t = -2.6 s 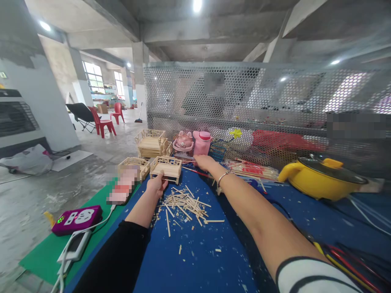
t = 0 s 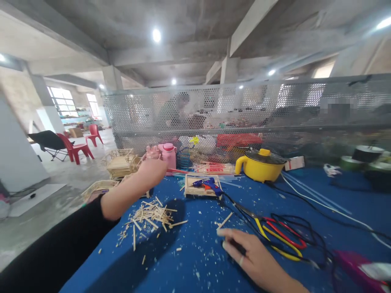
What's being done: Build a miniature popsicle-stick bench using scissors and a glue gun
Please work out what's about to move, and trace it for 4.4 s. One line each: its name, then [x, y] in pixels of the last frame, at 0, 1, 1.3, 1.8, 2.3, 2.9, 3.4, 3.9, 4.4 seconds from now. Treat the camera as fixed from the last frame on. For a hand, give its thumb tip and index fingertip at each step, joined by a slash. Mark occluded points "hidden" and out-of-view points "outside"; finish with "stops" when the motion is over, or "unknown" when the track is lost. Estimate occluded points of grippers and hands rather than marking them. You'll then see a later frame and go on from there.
small bunch of bamboo chopsticks: hidden [182, 222] [174, 219] [174, 220] [203, 219] [214, 231] [251, 216] [194, 229] [200, 236]
red and clear plastic wrappers: hidden [178, 216] [169, 210] [172, 217] [200, 229] [202, 239] [162, 204] [177, 220] [178, 231]
right hand: [225, 243]/[217, 235] [177, 230]/[176, 240] [179, 230]/[179, 241] [168, 233]/[174, 235] [215, 212]/[203, 197] [229, 210]/[215, 228] [289, 197]/[270, 213] [200, 205]/[201, 221] [227, 203]/[227, 201]

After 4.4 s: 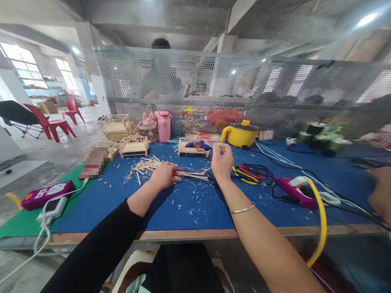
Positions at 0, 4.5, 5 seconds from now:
small bunch of bamboo chopsticks: [192, 174] [178, 181] [178, 181]
bundle of chopsticks with red-printed sleeves: hidden [198, 132] [195, 121]
right hand: [215, 144]/[215, 147] [208, 138]/[206, 138] [203, 136]/[202, 132]

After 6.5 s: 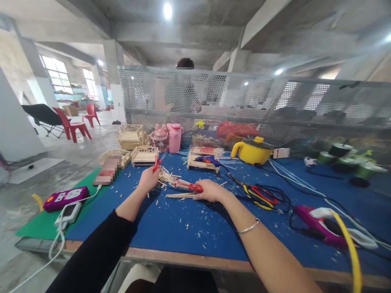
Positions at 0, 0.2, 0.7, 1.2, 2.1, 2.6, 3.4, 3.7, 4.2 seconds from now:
red and clear plastic wrappers: [156, 165] [156, 159] [165, 165] [182, 178] [152, 157] [143, 154] [178, 177] [177, 177] [154, 151]
bundle of chopsticks with red-printed sleeves: [183, 185] [184, 184] [185, 190] [188, 195] stops
left hand: [159, 166]/[161, 171] [162, 162]/[163, 166] [171, 166]/[173, 168] [176, 177]/[181, 177] [163, 153]/[165, 160] [153, 155]/[149, 162] [174, 177]/[180, 176] [173, 177]/[175, 180] [165, 155]/[164, 158]
right hand: [193, 199]/[196, 192] [193, 194]/[196, 189] [191, 181]/[188, 180] unknown

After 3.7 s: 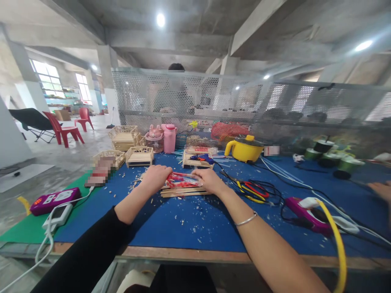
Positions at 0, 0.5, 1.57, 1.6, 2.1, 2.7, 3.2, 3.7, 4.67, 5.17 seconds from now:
red and clear plastic wrappers: [173, 176] [148, 149] [143, 157] [145, 157] [169, 177] [147, 155] [114, 155] [131, 159] [168, 168] [140, 161]
left hand: [168, 176]/[171, 178] [160, 153]/[159, 156] [150, 150]/[146, 161] [151, 151]/[148, 162] [168, 175]/[172, 173] [159, 149]/[154, 159] [130, 150]/[125, 157] unknown
right hand: [193, 176]/[191, 180] [178, 173]/[177, 164] [195, 184]/[193, 182] [195, 183]/[193, 181] [194, 169]/[191, 170] [171, 181]/[172, 174] [188, 185]/[190, 190] [196, 181]/[194, 183] [193, 162]/[191, 152] [171, 181]/[171, 183]

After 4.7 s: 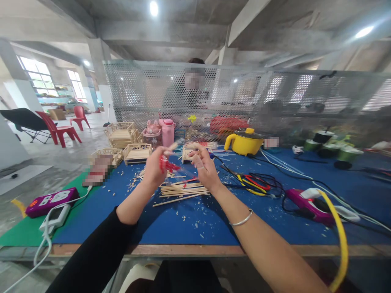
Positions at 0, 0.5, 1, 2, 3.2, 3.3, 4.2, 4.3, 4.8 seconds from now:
red and clear plastic wrappers: [167, 164] [138, 158] [134, 153] [186, 185] [144, 156] [146, 158] [134, 153] [150, 156] [188, 170]
left hand: [171, 156]/[172, 157] [135, 144]/[138, 154] [147, 149]/[148, 153] [180, 173]/[186, 164] [156, 150]/[155, 156] [157, 151]/[156, 156] [150, 151]/[146, 159] [165, 156]/[162, 166] [182, 167]/[178, 180]
right hand: [193, 158]/[191, 148] [171, 178]/[171, 179] [194, 184]/[199, 187] [194, 171]/[192, 171] [170, 179]/[175, 189] [170, 181]/[176, 190] [194, 180]/[198, 177] [186, 187]/[186, 182] [189, 158]/[187, 164]

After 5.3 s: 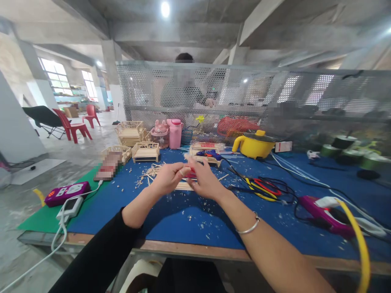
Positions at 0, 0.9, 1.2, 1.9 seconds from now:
red and clear plastic wrappers: [190, 172] [182, 168] [180, 165] [137, 152]
left hand: [187, 167]/[178, 176] [188, 164]/[187, 167] [185, 162]/[183, 165] [137, 145]/[140, 155]
right hand: [191, 178]/[186, 160] [185, 182]/[175, 166] [183, 186]/[180, 168] [194, 186]/[192, 183]

